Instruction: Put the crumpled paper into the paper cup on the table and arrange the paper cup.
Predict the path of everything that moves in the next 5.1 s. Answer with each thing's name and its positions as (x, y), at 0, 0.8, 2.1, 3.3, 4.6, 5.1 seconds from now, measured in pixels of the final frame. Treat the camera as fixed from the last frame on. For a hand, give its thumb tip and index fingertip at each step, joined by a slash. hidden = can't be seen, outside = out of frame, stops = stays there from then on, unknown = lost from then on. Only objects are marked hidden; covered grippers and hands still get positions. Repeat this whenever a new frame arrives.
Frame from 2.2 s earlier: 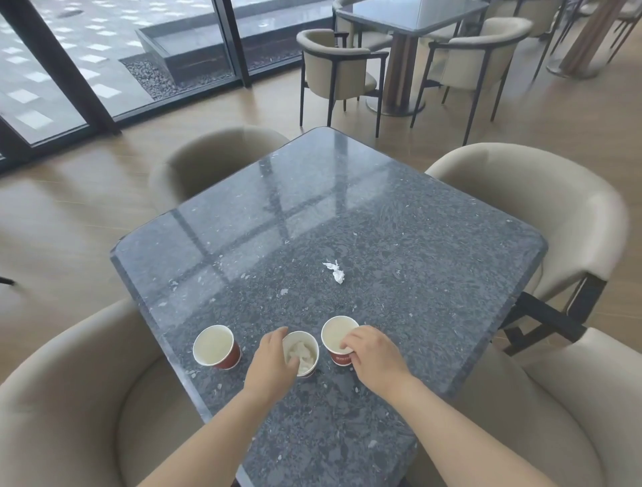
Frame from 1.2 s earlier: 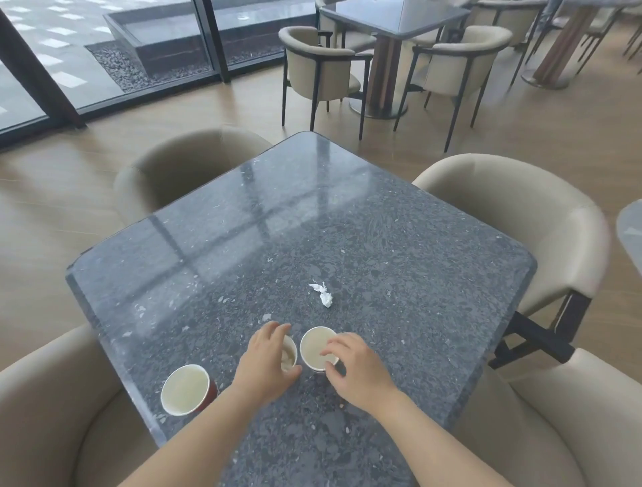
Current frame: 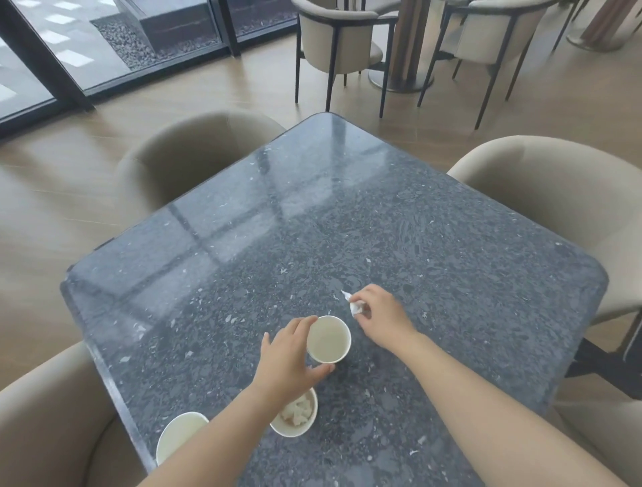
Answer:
red paper cup: (329, 339) (325, 347) (427, 418) (441, 400) (371, 399) outside
red paper cup with tissue inside: (295, 412) (295, 412) (295, 412) (295, 412) (310, 425) outside
red paper cup: (181, 436) (181, 436) (371, 422) (384, 407) (368, 420) outside
left hand: (334, 362)/(316, 313) (245, 412)/(231, 368) (394, 441)/(389, 388) (401, 438)/(399, 369) (295, 435)/(318, 395) outside
right hand: (356, 311)/(349, 301) (343, 366)/(326, 349) (450, 436)/(431, 425) (463, 417)/(450, 410) (379, 425)/(380, 419) outside

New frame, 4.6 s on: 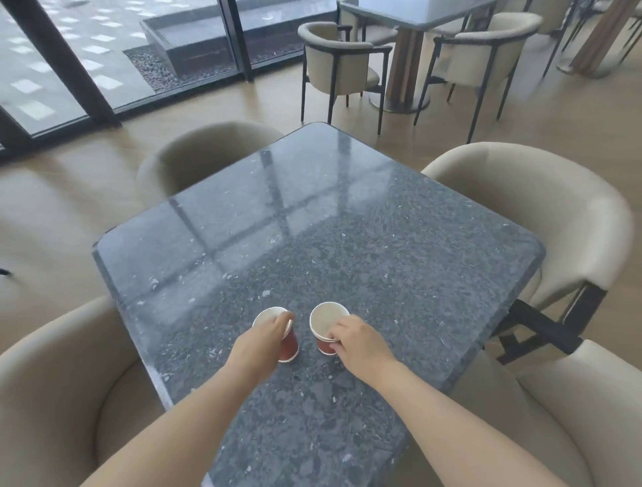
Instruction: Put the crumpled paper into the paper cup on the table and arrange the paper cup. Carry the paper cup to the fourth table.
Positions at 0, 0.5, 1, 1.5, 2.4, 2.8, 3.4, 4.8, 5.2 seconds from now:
red paper cup: (328, 321) (324, 402) outside hidden hidden hidden hidden hidden hidden
red paper cup with tissue inside: (278, 333) (269, 422) outside hidden hidden hidden hidden hidden hidden
red paper cup: (326, 340) (318, 451) outside hidden hidden hidden hidden hidden hidden
left hand: (267, 346)/(287, 319) (247, 422)/(276, 386) outside unknown
right hand: (332, 338)/(335, 337) (331, 424)/(333, 414) outside unknown

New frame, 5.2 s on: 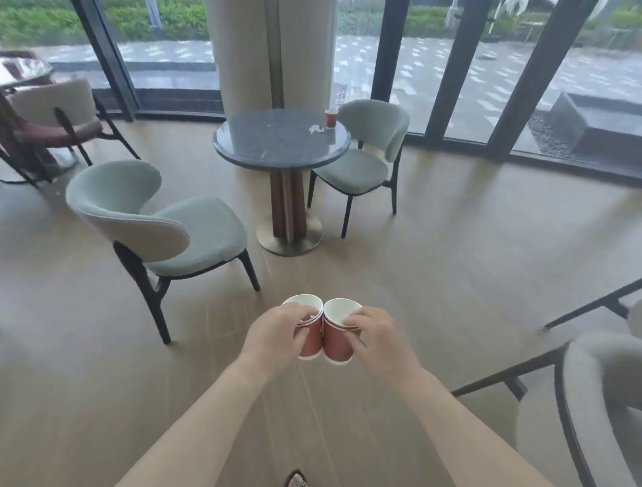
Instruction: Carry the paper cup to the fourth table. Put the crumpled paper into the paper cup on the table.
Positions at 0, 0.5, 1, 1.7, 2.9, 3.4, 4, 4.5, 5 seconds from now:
red paper cup: (340, 318) (342, 215) (354, 152) (338, 113) (331, 103) (330, 110) (329, 114) (310, 103) (303, 109)
red paper cup with tissue inside: (308, 326) (320, 212) (338, 150) (326, 111) (323, 102) (324, 101) (316, 102) (301, 104) (299, 110)
red paper cup: (338, 343) (339, 228) (353, 160) (336, 119) (332, 105) hidden hidden hidden hidden
red paper cup: (331, 117) (331, 117) (331, 117) (331, 117) (331, 117) (333, 121) (331, 126) (311, 115) (305, 122)
left hand: (306, 325)/(321, 317) (317, 214)/(327, 207) (334, 152)/(342, 147) (323, 114)/(328, 111) (322, 107)/(323, 104) (323, 106)/(324, 104) (315, 106)/(315, 104) (300, 108)/(302, 109) (300, 114)/(300, 114)
right hand: (349, 331)/(341, 325) (347, 221)/(343, 218) (358, 154)/(355, 153) (341, 117)/(339, 115) (335, 104)/(334, 104) (335, 109)/(332, 110) (335, 113)/(331, 115) (315, 103)/(315, 105) (311, 108)/(306, 109)

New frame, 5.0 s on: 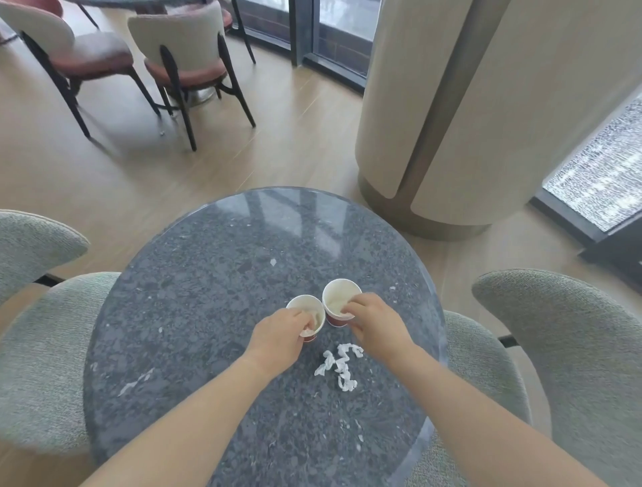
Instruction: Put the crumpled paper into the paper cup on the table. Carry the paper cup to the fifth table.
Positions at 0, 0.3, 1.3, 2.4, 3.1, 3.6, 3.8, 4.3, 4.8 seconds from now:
red paper cup: (340, 300) (342, 302) (342, 302) (342, 302) (342, 302) (344, 308) (310, 335) outside outside
red paper cup with tissue inside: (308, 316) (308, 316) (308, 316) (308, 316) (312, 330) (295, 365) (273, 387) outside hidden
red paper cup: (337, 319) (340, 320) (340, 320) (340, 320) (340, 320) (341, 327) (313, 354) outside outside
crumpled white paper: (345, 367) (345, 367) (355, 364) (361, 378) (356, 298) hidden hidden hidden hidden
small crumpled white paper strip: (324, 363) (324, 363) (328, 360) hidden (304, 312) (290, 331) (261, 350) outside hidden
left hand: (299, 329)/(310, 321) (312, 358)/(319, 348) (327, 363)/(338, 354) (312, 333)/(309, 298) (304, 339)/(307, 333) (283, 365)/(285, 360) (262, 386)/(264, 379) outside unknown
right hand: (355, 321)/(344, 311) (354, 349)/(345, 337) (361, 371)/(345, 358) (353, 378)/(347, 359) (351, 301)/(349, 292) (354, 324)/(347, 317) (329, 347)/(318, 337) outside outside

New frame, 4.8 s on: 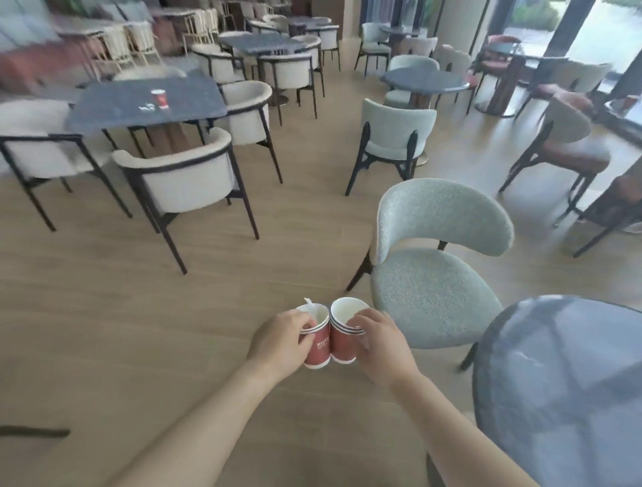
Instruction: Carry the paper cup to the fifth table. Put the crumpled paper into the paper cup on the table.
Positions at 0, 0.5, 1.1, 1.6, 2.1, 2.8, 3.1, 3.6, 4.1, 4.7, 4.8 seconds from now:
red paper cup: (347, 323) (261, 269) (233, 200) (182, 175) (90, 153) (24, 117) (3, 111) outside (69, 85) (105, 90) (108, 93)
red paper cup with tissue inside: (315, 334) (232, 282) (212, 210) (166, 186) (73, 165) (10, 131) outside outside (64, 97) (106, 101) (108, 103)
red paper cup: (344, 346) (264, 290) (236, 219) (187, 191) (96, 168) (30, 131) (8, 125) outside (69, 95) (105, 98) (107, 101)
small crumpled white paper strip: (309, 303) (218, 256) (200, 188) (151, 166) (53, 145) outside outside outside (52, 75) (96, 81) (99, 84)
left hand: (308, 331)/(315, 333) (225, 280)/(233, 277) (208, 204)/(213, 203) (159, 178)/(165, 176) (64, 156)/(69, 154) outside/(4, 120) outside outside (54, 86)/(49, 82) (91, 88)/(92, 88) (94, 91)/(94, 91)
right hand: (361, 344)/(348, 326) (271, 274)/(264, 267) (244, 201)/(235, 196) (192, 174)/(185, 173) (100, 154)/(95, 153) (30, 121)/(30, 121) (10, 115)/(9, 114) outside (67, 87)/(68, 86) (101, 90)/(104, 92) (104, 93)/(107, 94)

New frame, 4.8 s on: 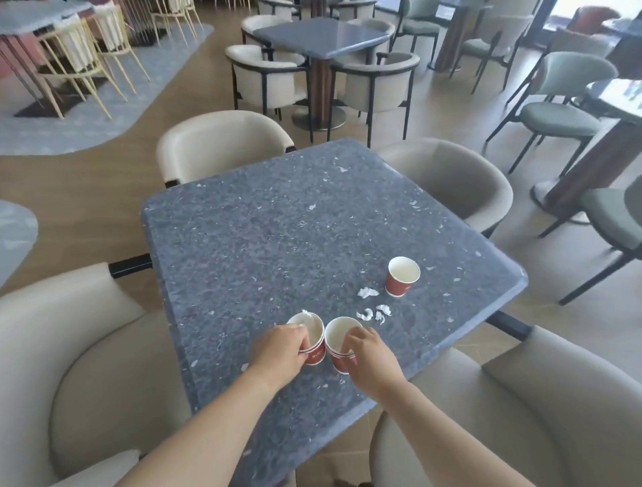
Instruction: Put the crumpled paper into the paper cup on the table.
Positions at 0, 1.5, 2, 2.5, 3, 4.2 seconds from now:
red paper cup: (342, 339) (349, 295) stops
red paper cup with tissue inside: (309, 336) (291, 306) (291, 306) (291, 306) (315, 318) (324, 293)
red paper cup: (341, 363) hidden hidden (345, 313) (346, 312) hidden
crumpled white paper scrap: (365, 314) (365, 314) (373, 313) (354, 283) hidden hidden
left hand: (306, 348)/(305, 345) (352, 303)/(342, 271) (352, 300)/(340, 267) (345, 310)/(335, 273) (331, 320)/(317, 282) (335, 301)/(332, 267)
right hand: (342, 352)/(345, 350) (372, 315)/(369, 298) (380, 313)/(371, 309) (360, 284)/(354, 275) (376, 290)/(370, 279) (377, 288)/(374, 290)

